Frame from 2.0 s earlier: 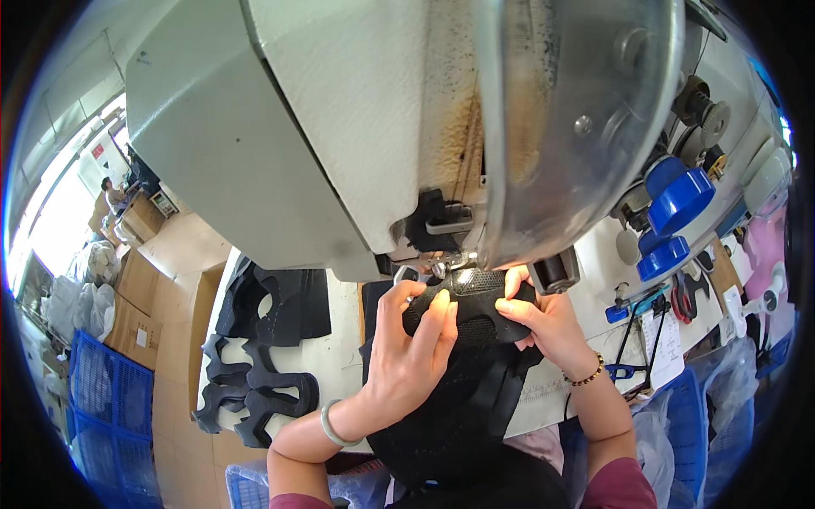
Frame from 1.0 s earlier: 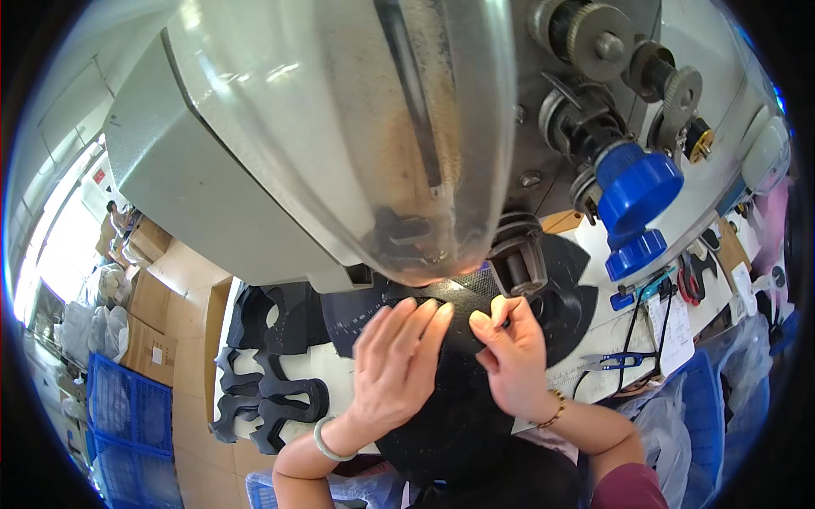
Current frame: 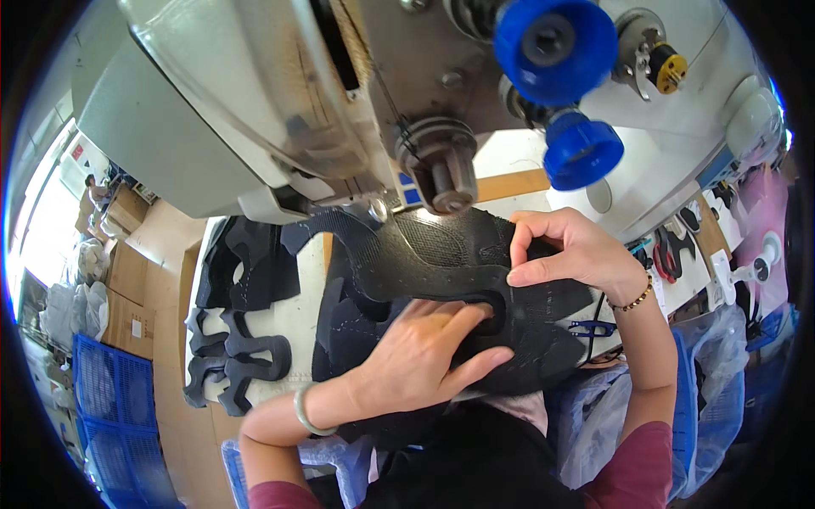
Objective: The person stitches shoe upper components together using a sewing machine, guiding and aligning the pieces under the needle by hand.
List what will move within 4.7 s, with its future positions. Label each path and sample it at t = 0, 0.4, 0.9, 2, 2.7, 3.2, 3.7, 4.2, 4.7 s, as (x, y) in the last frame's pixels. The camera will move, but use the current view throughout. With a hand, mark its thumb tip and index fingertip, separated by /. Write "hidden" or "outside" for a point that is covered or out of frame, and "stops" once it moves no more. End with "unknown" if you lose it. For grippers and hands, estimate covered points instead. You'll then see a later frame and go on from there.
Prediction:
black mesh shoe upper: (452, 282) (454, 292) (450, 288) (430, 304) (424, 302) (420, 296) (408, 290) (428, 295) (412, 297)
left hand: (495, 355)/(485, 310) (486, 344)/(480, 326) (485, 322)/(471, 330) (377, 281)/(380, 315) (364, 271)/(368, 306) (358, 256)/(366, 289) (352, 232)/(356, 276) (409, 307)/(402, 267) (390, 311)/(386, 250)
right hand: (512, 283)/(521, 272) (498, 304)/(514, 294) (498, 303)/(511, 289) (499, 296)/(495, 286) (489, 309)/(486, 294) (479, 295)/(475, 282) (468, 282)/(461, 260) (440, 292)/(438, 265) (403, 283)/(400, 274)

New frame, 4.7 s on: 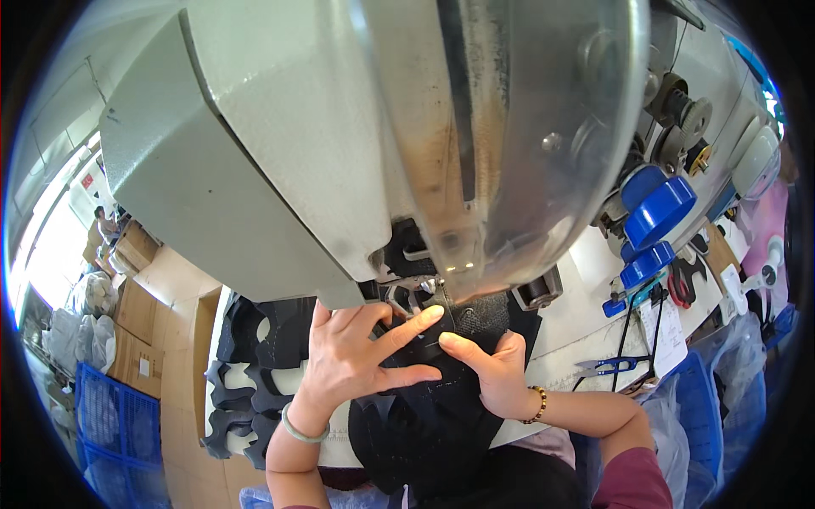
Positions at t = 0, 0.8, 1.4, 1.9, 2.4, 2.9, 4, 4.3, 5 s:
black mesh shoe upper: (456, 356) (446, 339) (448, 333) (450, 330) (447, 346) (433, 348) (432, 349) (416, 353) (416, 348)
left hand: (434, 370)/(429, 314) (408, 333)/(422, 311) (406, 329)/(423, 303) (416, 341)/(424, 301) (406, 339)/(423, 313) (398, 340)/(417, 317) (390, 335)/(411, 313) (392, 334)/(408, 320) (391, 332)/(415, 308)
right hand: (447, 343)/(443, 335) (444, 323)/(441, 317) (439, 353)/(445, 374) (457, 337)/(460, 361) (490, 297)/(493, 319) (446, 360)/(446, 377) (472, 333)/(468, 344) (433, 354)/(434, 368) (435, 353)/(441, 402)

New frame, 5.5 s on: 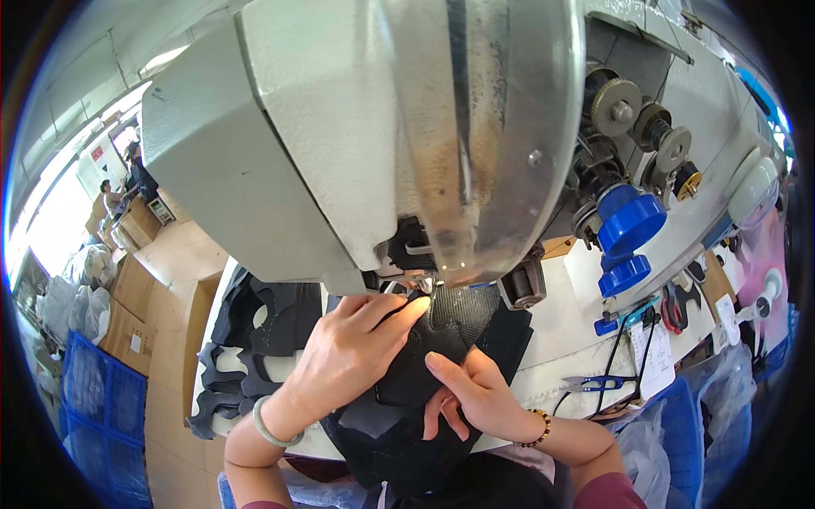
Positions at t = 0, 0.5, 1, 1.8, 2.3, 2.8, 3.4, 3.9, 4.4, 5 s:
black mesh shoe upper: (414, 356) (441, 354) (437, 348) (414, 350) (422, 346) (434, 346) (439, 348) (437, 357) (433, 357) (447, 359)
left hand: (399, 334)/(419, 305) (422, 339)/(419, 312) (424, 347)/(422, 318) (412, 372)/(432, 362) (411, 371)/(432, 363) (410, 354)/(433, 338) (406, 342)/(422, 320) (416, 337)/(416, 327) (393, 332)/(396, 315) (428, 376)/(445, 341)
right hand: (434, 358)/(423, 365) (460, 326)/(439, 319) (472, 308)/(466, 314) (507, 332)/(524, 346) (498, 331)/(534, 345) (497, 297)/(502, 309) (493, 305)/(491, 307) (491, 315)/(493, 321) (478, 321)/(478, 342) (467, 349)/(465, 345)

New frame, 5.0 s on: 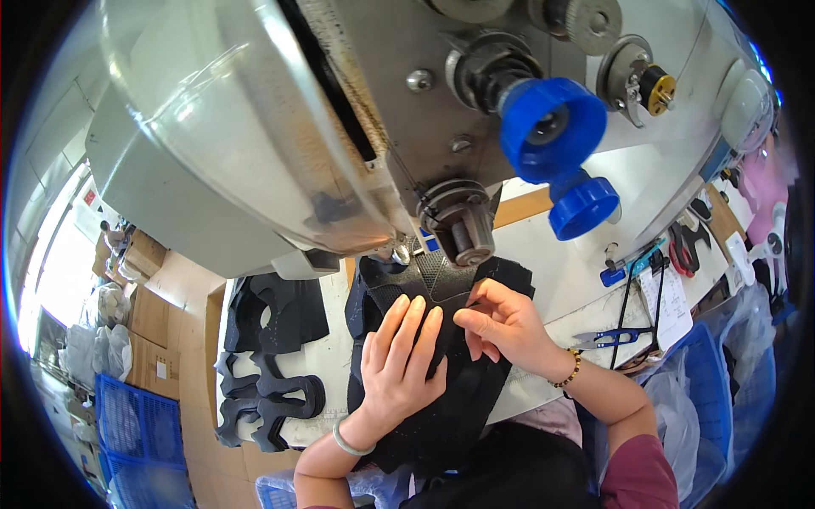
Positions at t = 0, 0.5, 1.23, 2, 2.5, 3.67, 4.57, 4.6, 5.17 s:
black mesh shoe upper: (443, 331) (451, 344) (410, 306) (420, 280) (416, 271) (473, 270) (477, 272) (479, 272) (490, 275)
left hand: (429, 351)/(437, 313) (421, 341)/(436, 310) (426, 331)/(439, 320) (401, 321)/(422, 296) (429, 295)/(421, 286) (415, 294)/(414, 283) (404, 281)/(395, 270) (404, 281)/(396, 270) (372, 250)/(375, 248)
right hand: (461, 318)/(461, 314) (461, 305)/(462, 312) (495, 235)/(482, 247) (493, 241)/(486, 213) (493, 236)/(483, 228) (495, 299)/(471, 303) (479, 289)/(457, 293) (478, 290)/(456, 293) (486, 301)/(457, 282)

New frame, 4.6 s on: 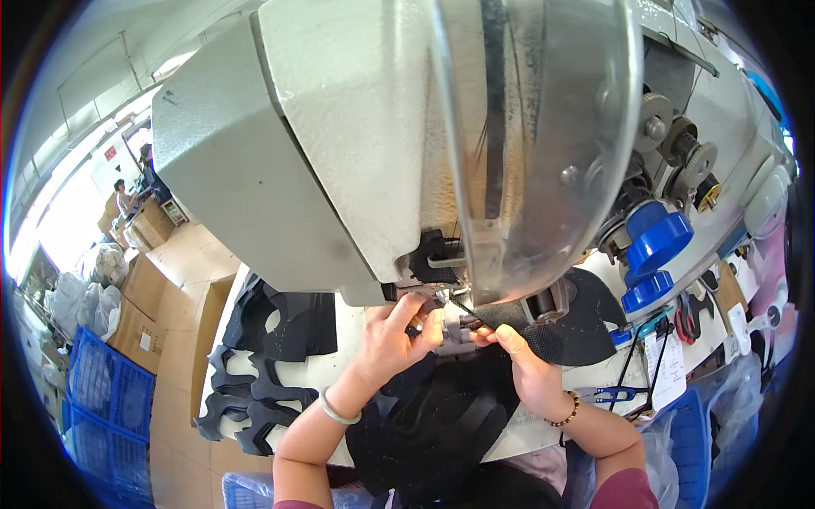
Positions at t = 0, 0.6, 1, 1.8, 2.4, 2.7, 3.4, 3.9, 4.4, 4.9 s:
black mesh shoe upper: (541, 324) (545, 327) (361, 298) (283, 320) stops
black mesh shoe upper: (433, 414) (433, 414) (433, 414) (404, 421) (456, 426) (492, 396) (487, 380) (490, 383) (498, 381) (502, 368)
left hand: (433, 314)/(428, 303) (406, 279)/(408, 277) (348, 198)/(340, 179) (373, 384)/(364, 376) (407, 377)/(439, 359) (437, 356)/(471, 336) (435, 354)/(472, 331) (455, 391)/(474, 379) (451, 371)/(470, 363) (438, 354)/(466, 333)
right hand: (503, 334)/(480, 334) (508, 345)/(483, 323) (543, 287)/(524, 295) (419, 390)/(431, 379) (492, 339)/(490, 352) (515, 306)/(514, 317) (535, 298)/(533, 296) (518, 339)/(498, 326) (513, 313)/(492, 302) (506, 309)/(510, 280)

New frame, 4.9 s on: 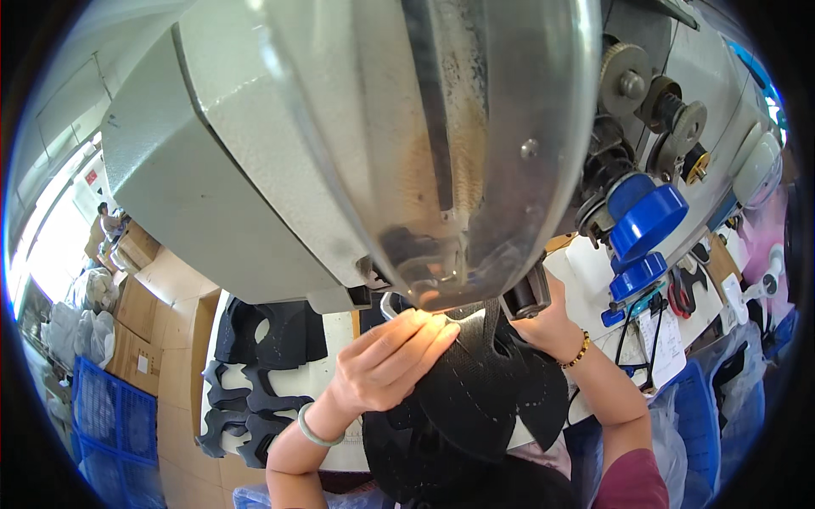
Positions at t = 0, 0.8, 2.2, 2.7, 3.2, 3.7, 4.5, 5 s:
black mesh shoe upper: (484, 366) (473, 349) (449, 327) (450, 317) (452, 308) (475, 314) (452, 333) (457, 333)
left hand: (422, 352)/(449, 330) (436, 356)/(443, 332) (425, 347)/(419, 342) (403, 326)/(408, 304) (405, 319)/(406, 299) (409, 323)/(405, 300) (420, 353)/(428, 315) (425, 349)/(441, 324)
right hand: (489, 300)/(490, 270) (494, 291)/(497, 270) (512, 320)/(505, 312) (503, 334)/(482, 326) (500, 336)/(486, 322) (448, 391)/(448, 338) (493, 327)/(465, 303) (516, 322)/(471, 306)

